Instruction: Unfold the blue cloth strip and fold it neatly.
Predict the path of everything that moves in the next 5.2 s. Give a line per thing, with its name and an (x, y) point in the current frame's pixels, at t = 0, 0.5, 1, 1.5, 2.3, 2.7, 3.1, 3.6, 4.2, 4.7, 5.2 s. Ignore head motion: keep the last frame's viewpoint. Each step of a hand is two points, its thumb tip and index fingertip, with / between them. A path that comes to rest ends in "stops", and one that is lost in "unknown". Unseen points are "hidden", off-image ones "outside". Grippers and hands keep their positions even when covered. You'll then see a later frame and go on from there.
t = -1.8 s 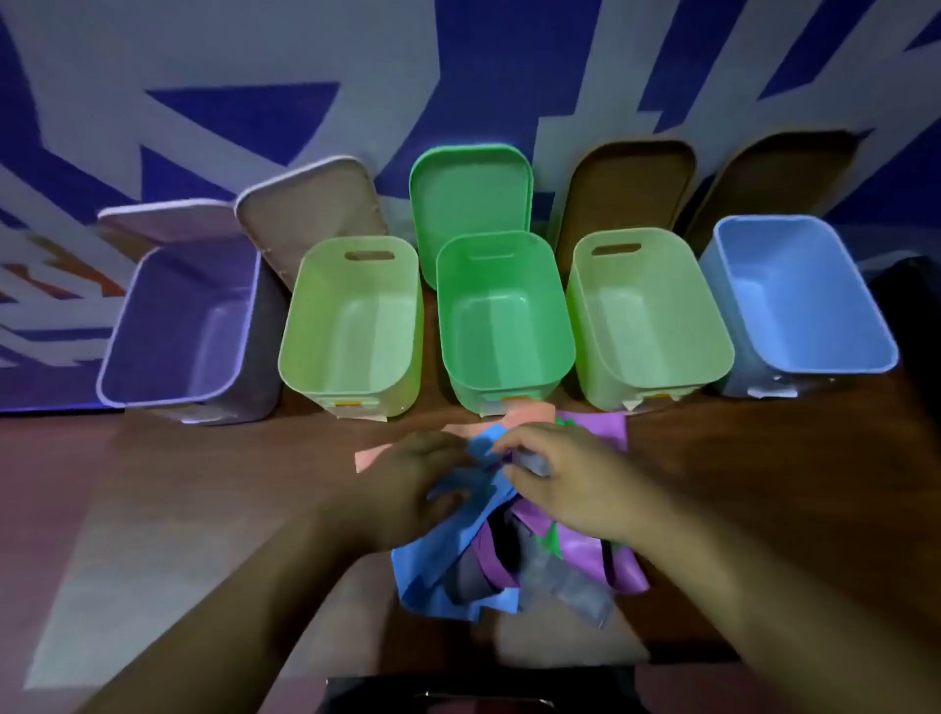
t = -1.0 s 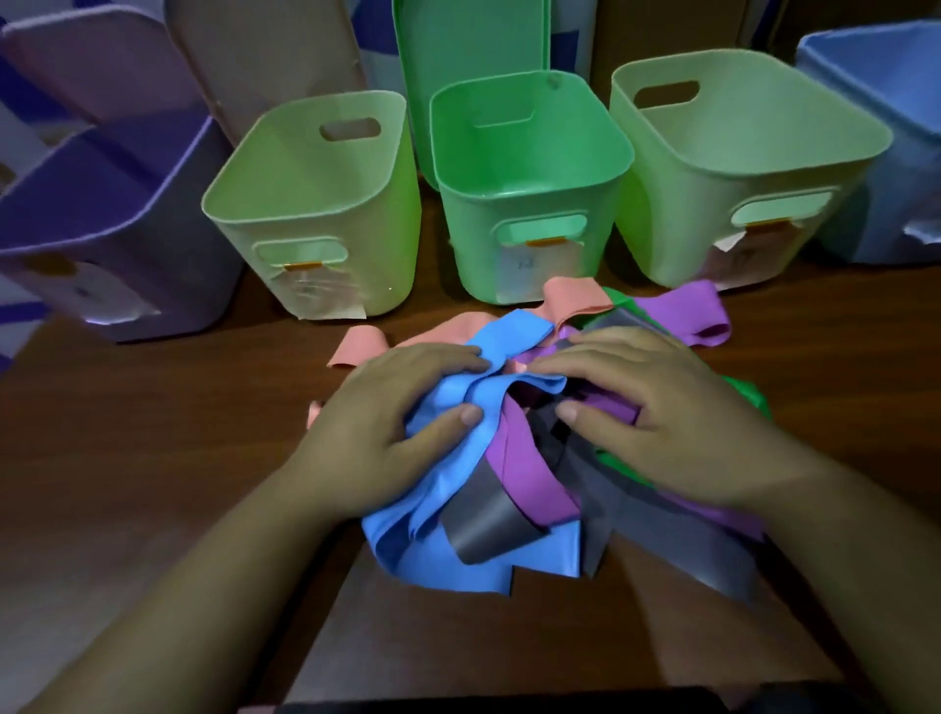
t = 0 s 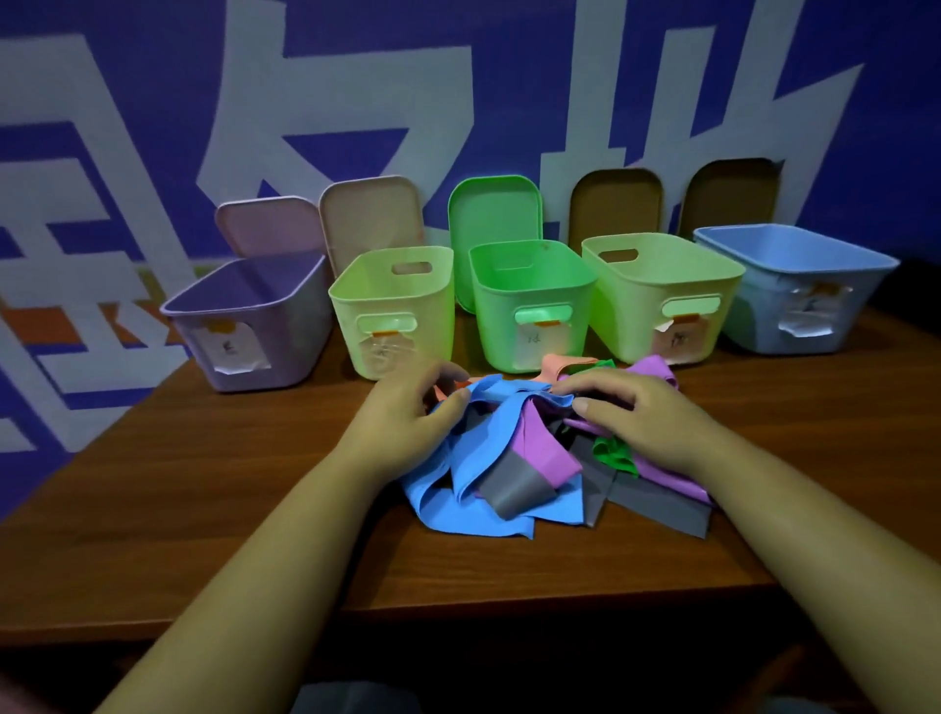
blue cloth strip: (490, 430) (489, 423) (475, 438) (479, 435) (479, 442) (478, 441) (469, 429) (472, 419) (491, 370) (490, 249) (533, 279)
left hand: (464, 391)/(470, 383) (451, 381)/(467, 387) (459, 382)/(468, 391) (464, 398)/(468, 400) (462, 401)/(476, 397) (469, 417)/(480, 383) (465, 395)/(470, 380) (454, 362)/(464, 371) (474, 276)/(479, 289) (501, 103)/(502, 61) (510, 226)/(493, 259)
right hand: (576, 401)/(553, 390) (596, 364)/(588, 388) (486, 392)/(495, 415) (503, 399)/(491, 387) (495, 403)/(500, 416) (494, 401)/(497, 412) (497, 396)/(500, 405) (517, 410)/(521, 417) (545, 295)/(548, 308) (587, 86)/(582, 109) (600, 211)/(590, 217)

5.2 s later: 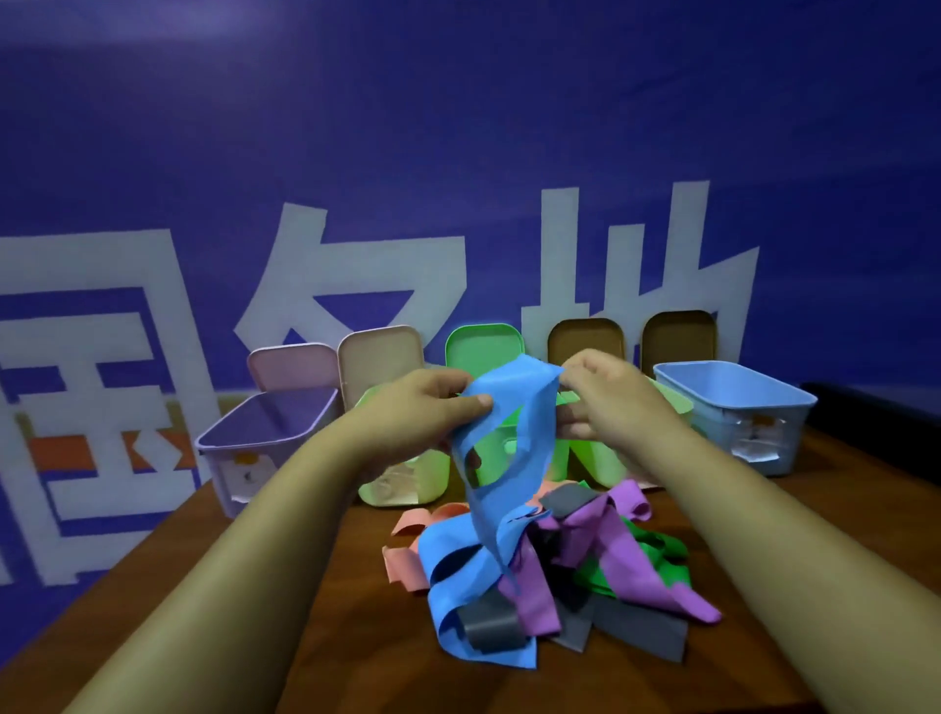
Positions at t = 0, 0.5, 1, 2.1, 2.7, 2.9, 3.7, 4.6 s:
blue cloth strip: (515, 434) (527, 490) (603, 504) (843, 446) (889, 555) (892, 567) (908, 571) (895, 578)
blue cloth strip: (453, 589) (453, 589) (453, 589) hidden hidden hidden hidden (475, 589)
left hand: (496, 399)/(484, 417) (506, 476)/(486, 507) (624, 414)/(638, 388) (782, 295)/(780, 305) (787, 442)/(782, 448) (780, 462)/(777, 470) (787, 488)/(780, 496) (515, 539)/(505, 524)
right hand: (562, 381)/(555, 386) (588, 450)/(595, 457) (660, 395)/(654, 405) (856, 485)/(859, 522) outside outside outside (546, 522)/(535, 522)

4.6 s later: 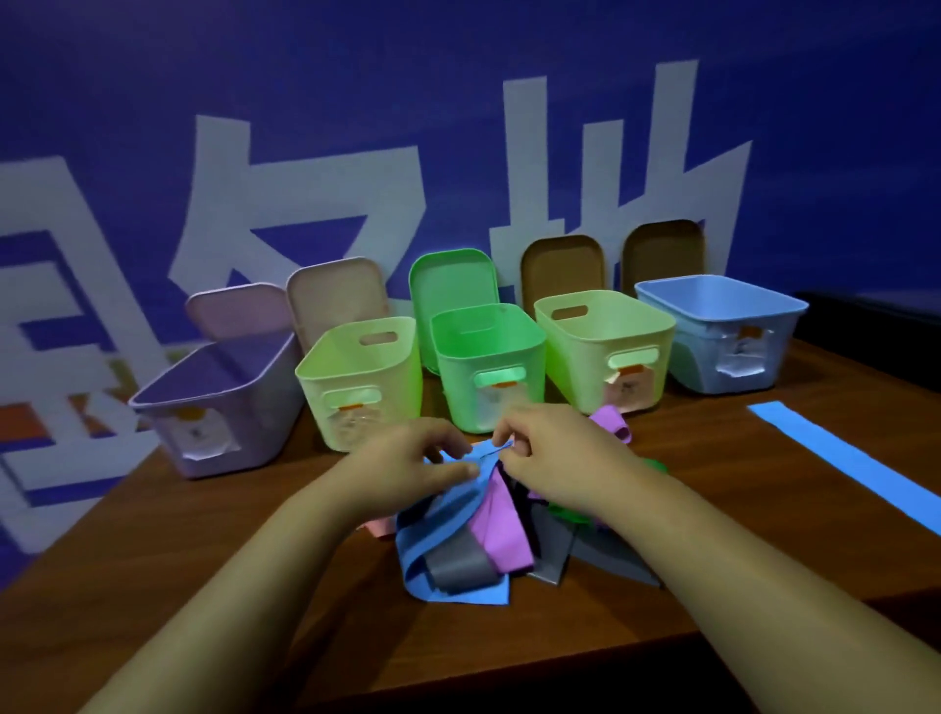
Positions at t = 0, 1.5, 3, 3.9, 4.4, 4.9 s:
blue cloth strip: (438, 523) (436, 514) (595, 319) (776, 328) (904, 460) (893, 482)
left hand: (476, 469)/(466, 455) (485, 442)/(461, 433) (592, 180)/(592, 193) (692, 192)/(692, 200) (749, 356)/(752, 364) (753, 386)/(752, 392)
right hand: (507, 450)/(497, 450) (503, 451)/(519, 452) (641, 256)/(634, 264) (789, 409)/(773, 413) outside outside

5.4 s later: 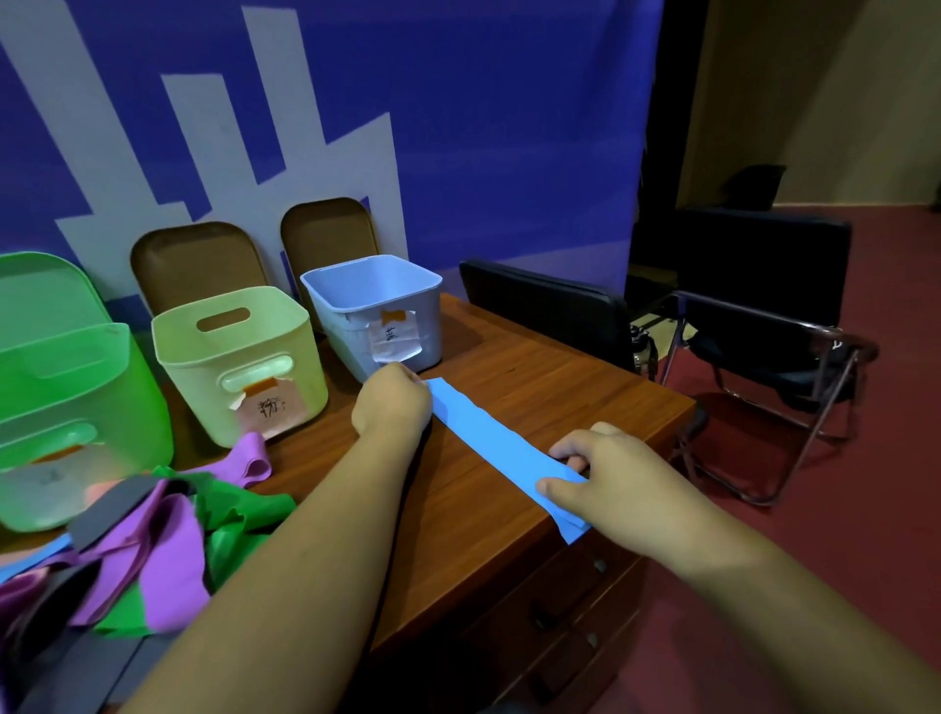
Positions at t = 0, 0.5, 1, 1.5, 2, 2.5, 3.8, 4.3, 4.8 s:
blue cloth strip: (503, 452) (516, 449) (483, 426) stops
blue cloth strip: (32, 559) (32, 559) (32, 559) (7, 602) (6, 589) outside outside outside outside
left hand: (414, 382)/(414, 388) (411, 392)/(408, 396) (93, 467)/(101, 491) outside outside outside outside outside outside
right hand: (542, 476)/(549, 452) (545, 426)/(548, 442) (201, 490)/(223, 511) outside outside outside/(2, 598) outside outside outside

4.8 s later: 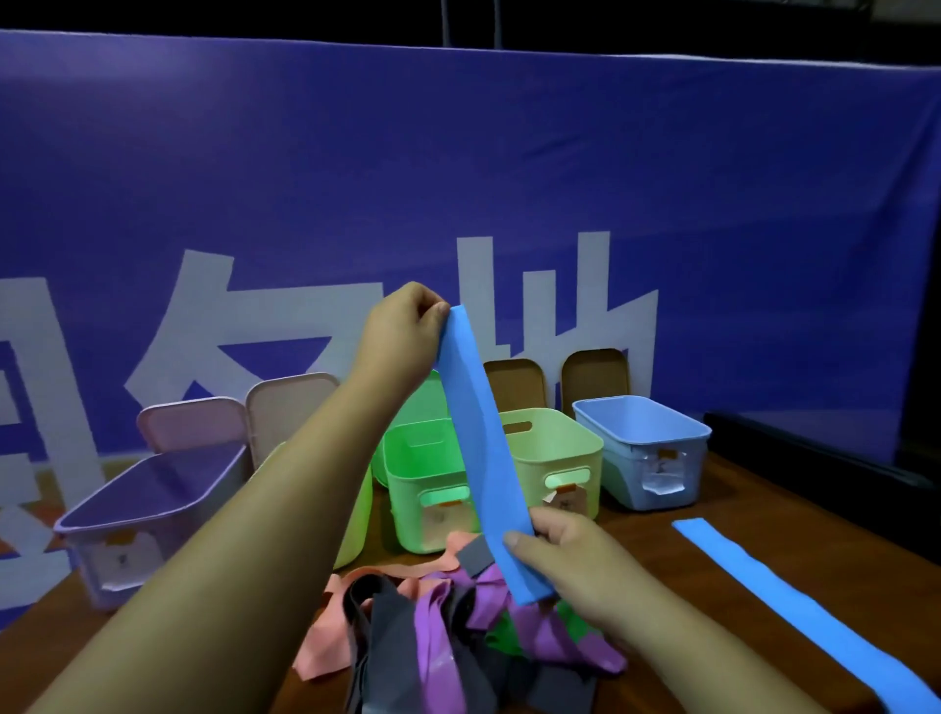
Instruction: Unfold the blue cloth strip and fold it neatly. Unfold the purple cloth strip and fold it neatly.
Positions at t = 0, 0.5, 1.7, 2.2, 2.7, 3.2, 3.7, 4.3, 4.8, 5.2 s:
blue cloth strip: (488, 456) (565, 490) (793, 610) (785, 617) (787, 617) (788, 586) (664, 541) stops
left hand: (438, 301)/(439, 311) (509, 360)/(513, 373) (696, 513)/(701, 512) (687, 514)/(691, 513) (677, 522)/(680, 525) (710, 550)/(702, 566) (432, 548)/(431, 568) (328, 562)/(338, 560) (357, 564)/(360, 560) (438, 619)/(421, 591)
right hand: (505, 534)/(496, 545) (605, 566)/(604, 567) (898, 653)/(896, 653) (893, 657)/(896, 654) (905, 659)/(901, 653) (842, 633)/(847, 625) (564, 639)/(569, 656) (405, 549)/(406, 568) (406, 550)/(400, 560) (437, 549)/(430, 555)

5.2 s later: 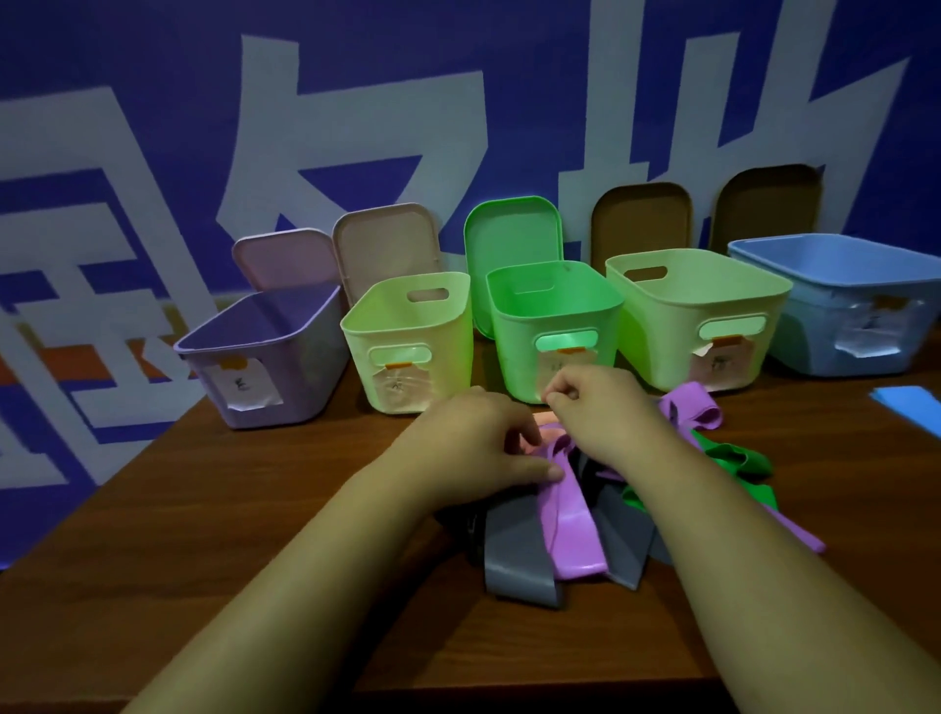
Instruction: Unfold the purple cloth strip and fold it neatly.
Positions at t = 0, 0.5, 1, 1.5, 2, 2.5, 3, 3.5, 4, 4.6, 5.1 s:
purple cloth strip: (568, 512) (575, 506) (516, 415) (518, 411) (515, 409) (486, 388) (508, 392) (510, 391) (508, 395) (512, 387) (480, 354)
left hand: (564, 470)/(539, 440) (568, 432)/(528, 454) (490, 357)/(501, 387) (484, 357)/(467, 348) (504, 401)/(514, 368) (468, 345)/(468, 386) (502, 398)/(505, 348) (515, 409)/(514, 367) (507, 404)/(499, 365) (498, 392)/(500, 393) (404, 346)/(418, 342)
right hand: (554, 398)/(545, 405) (573, 383)/(564, 394) (526, 355)/(530, 396) (505, 373)/(515, 403) (522, 351)/(545, 414) (504, 395)/(507, 419) (505, 390)/(508, 401) (510, 386)/(514, 396) (510, 388)/(514, 396) (514, 390)/(516, 394) (567, 360)/(568, 370)

